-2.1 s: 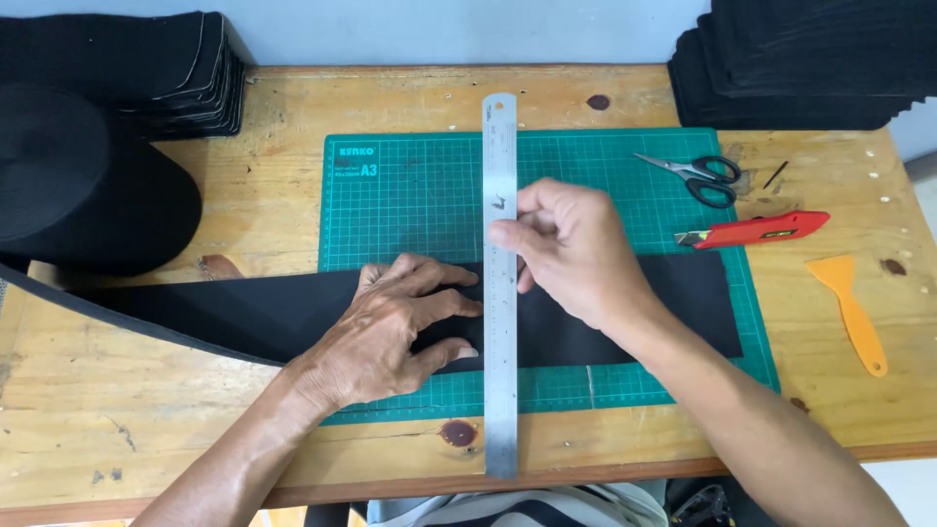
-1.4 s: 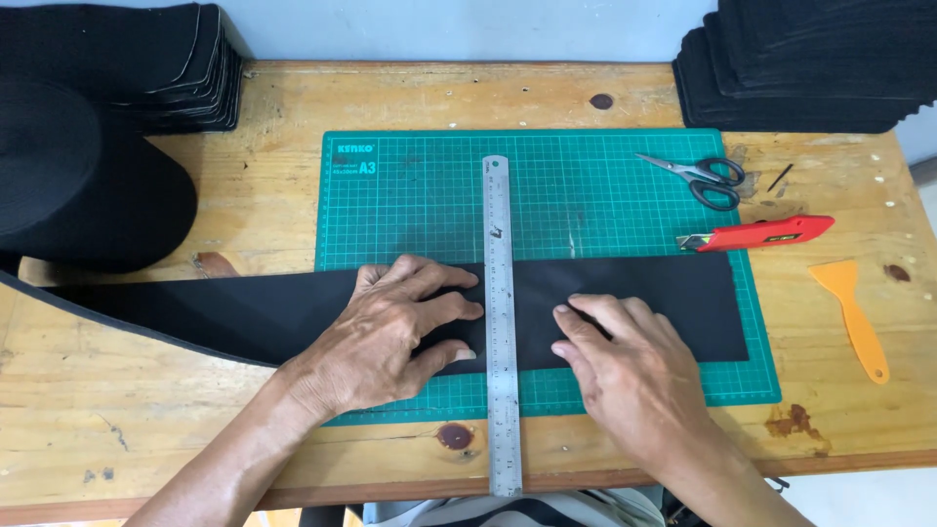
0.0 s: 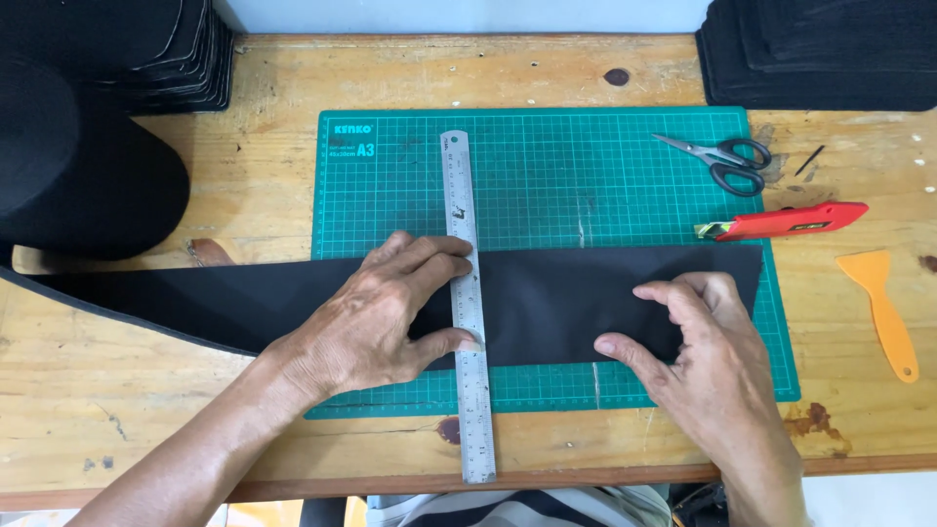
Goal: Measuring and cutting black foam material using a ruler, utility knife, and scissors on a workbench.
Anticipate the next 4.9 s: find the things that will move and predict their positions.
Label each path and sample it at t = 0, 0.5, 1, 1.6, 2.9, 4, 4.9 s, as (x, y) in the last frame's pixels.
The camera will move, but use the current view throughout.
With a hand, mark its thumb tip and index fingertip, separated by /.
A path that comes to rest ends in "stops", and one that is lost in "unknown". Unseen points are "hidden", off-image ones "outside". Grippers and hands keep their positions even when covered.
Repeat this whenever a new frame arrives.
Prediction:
right hand: (601, 344)/(639, 291) (605, 343)/(641, 292) (605, 345)/(641, 293) (604, 345)/(642, 294) (463, 468)/(472, 389) (461, 472)/(473, 391) (455, 489)/(510, 419)

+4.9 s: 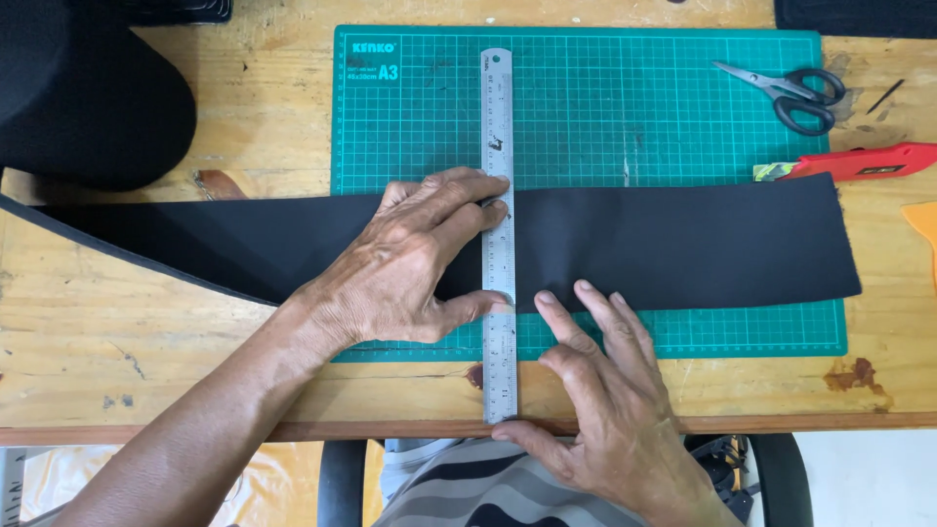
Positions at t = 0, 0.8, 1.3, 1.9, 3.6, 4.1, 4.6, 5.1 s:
red utility knife: (857, 162) (857, 162) (857, 162) (857, 162) hidden (619, 355) (602, 344) (601, 341)
left hand: (504, 309)/(501, 211) (504, 310)/(504, 213) (503, 309)/(499, 225) (502, 309)/(502, 223) (503, 318)/(504, 232) stops
right hand: (488, 433)/(544, 366) (489, 433)/(532, 364) (492, 430)/(507, 364) (493, 427)/(507, 362) outside (515, 450)/(569, 357) (504, 441)/(557, 355) (512, 453)/(561, 358)

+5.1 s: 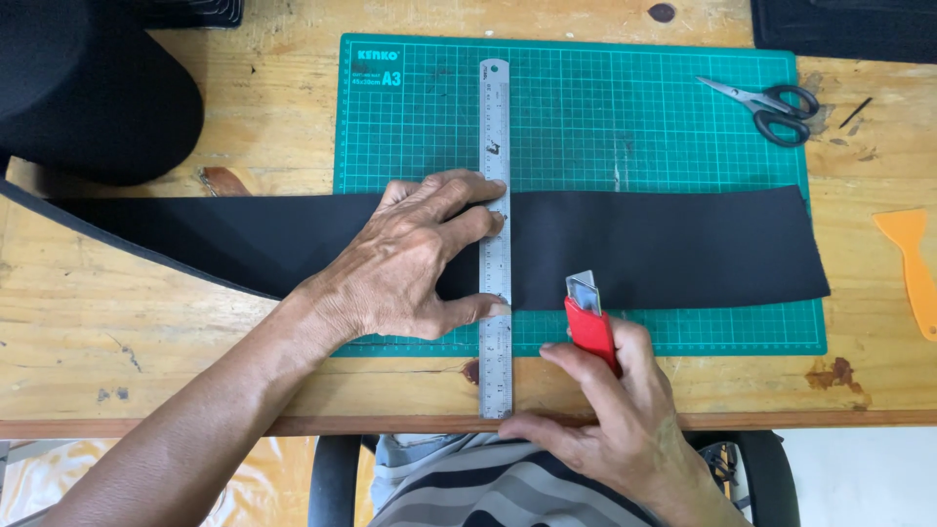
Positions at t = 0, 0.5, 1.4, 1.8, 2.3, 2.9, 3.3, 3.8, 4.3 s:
red utility knife: (591, 334) (671, 348) (718, 260) (694, 267) (587, 254) (563, 265) (543, 279) (538, 288) (542, 300)
right hand: (506, 442)/(554, 349) (705, 377)/(655, 263) (835, 246)/(720, 230) (620, 257)/(662, 217) (543, 241)/(553, 202) (524, 247)/(534, 212) (518, 265)/(522, 229) (512, 270)/(516, 236) (512, 281)/(518, 250)

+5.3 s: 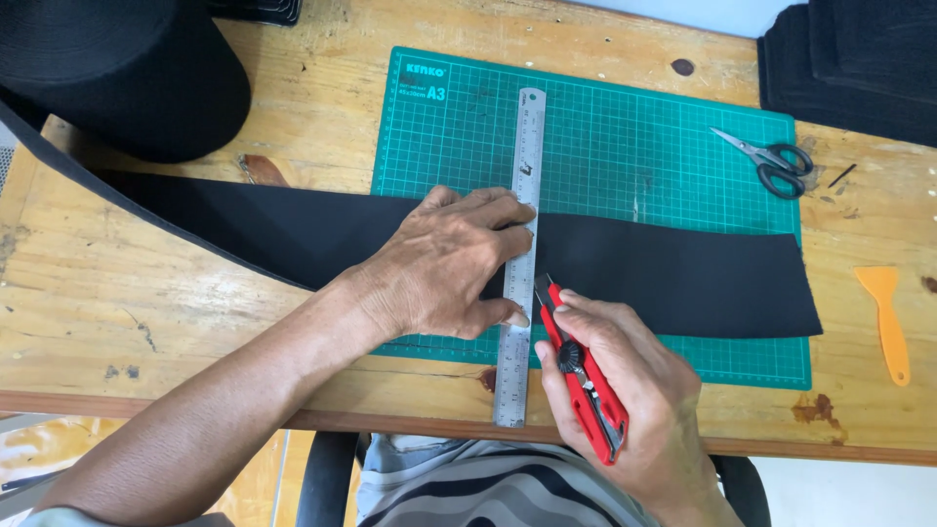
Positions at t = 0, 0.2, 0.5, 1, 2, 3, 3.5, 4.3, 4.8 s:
red utility knife: (581, 373) (580, 399) (581, 420) (582, 428) (584, 291) (571, 412) (686, 433) (847, 245) (847, 245)
right hand: (539, 353)/(555, 318) (540, 370)/(556, 339) (540, 390)/(556, 358) (539, 405)/(552, 369) (549, 271)/(561, 242) (540, 388)/(548, 346) (652, 381)/(647, 359) (864, 272)/(837, 234) (767, 333)/(807, 297)

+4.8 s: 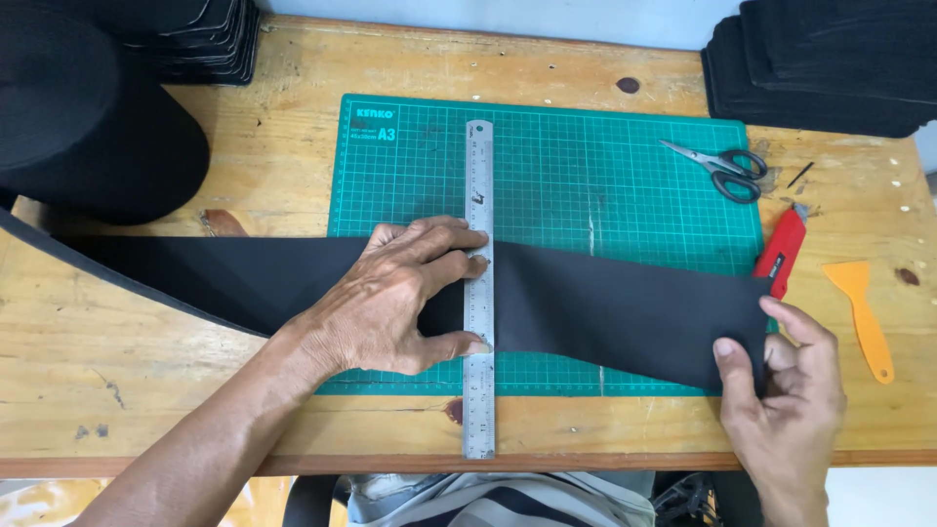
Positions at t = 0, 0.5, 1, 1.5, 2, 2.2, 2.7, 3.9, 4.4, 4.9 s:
steel ruler: (479, 287) (480, 286) (478, 283) (478, 282) (468, 267) (450, 252) (427, 192) (600, 150) (563, 158) (563, 158)
black-handled scissors: (717, 165) (717, 165) (717, 165) (717, 165) (717, 165) (717, 165) (717, 165) (717, 165) (724, 165) (723, 138)
long black foam strip: (288, 283) (290, 283) (289, 280) (288, 280) (284, 278) (279, 276) (256, 269) (256, 269) (256, 281) (264, 274)
rectangular black foam piece: (630, 315) (651, 289) (644, 226) (637, 267) (636, 296) (634, 295) (630, 284) (637, 285) (640, 294) (640, 294)
left hand: (476, 352)/(481, 273) (476, 351)/(481, 274) (476, 351)/(483, 272) (474, 350)/(478, 270) (475, 327)/(467, 250) (469, 304)/(453, 232) (427, 232)/(444, 195) (530, 186)/(565, 162) (467, 306)/(463, 259) (489, 269)/(503, 251)
right hand: (730, 338)/(764, 299) (755, 301)/(809, 261) (762, 194)/(777, 200) (753, 262)/(777, 236) (740, 306)/(745, 284) (742, 303)/(743, 284) (736, 289)/(732, 269) (732, 292)/(744, 266) (771, 189)/(765, 169) (754, 172)/(746, 161)

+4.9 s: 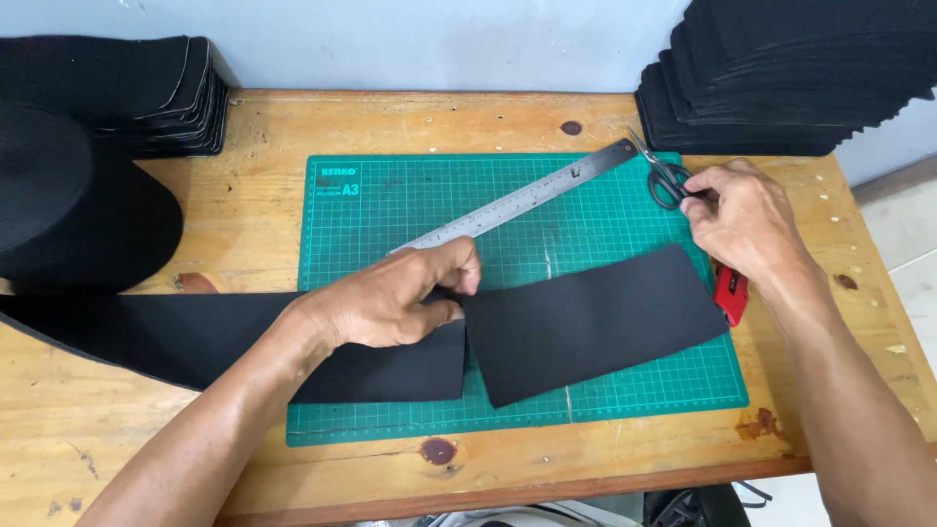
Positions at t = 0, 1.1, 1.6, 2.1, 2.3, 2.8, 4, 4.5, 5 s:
black-handled scissors: (662, 171) (538, 397) (508, 378) (500, 376) (498, 377) (500, 379) (514, 390) (677, 227) (664, 258)
long black foam strip: (234, 334) (215, 333) (211, 336) (214, 341) (212, 341) (211, 343) (209, 346) (201, 340) (194, 310)
rectangular black foam piece: (593, 324) (556, 324) (559, 308) (589, 297) (588, 294) (585, 292) (589, 288) (554, 284) (541, 276)
left hand: (450, 311)/(461, 294) (453, 318)/(493, 287) (456, 337)/(495, 289) (460, 344)/(502, 297) (462, 343)/(502, 296) (462, 348)/(504, 300) (456, 345)/(497, 295) (420, 297)/(455, 284) (344, 193)/(371, 155)
right hand: (694, 200)/(687, 189) (517, 432)/(528, 426) (506, 403)/(512, 446) (492, 401)/(501, 436) (491, 406)/(499, 437) (488, 409)/(499, 443) (513, 419)/(507, 451) (662, 264)/(701, 239) (647, 294)/(691, 268)

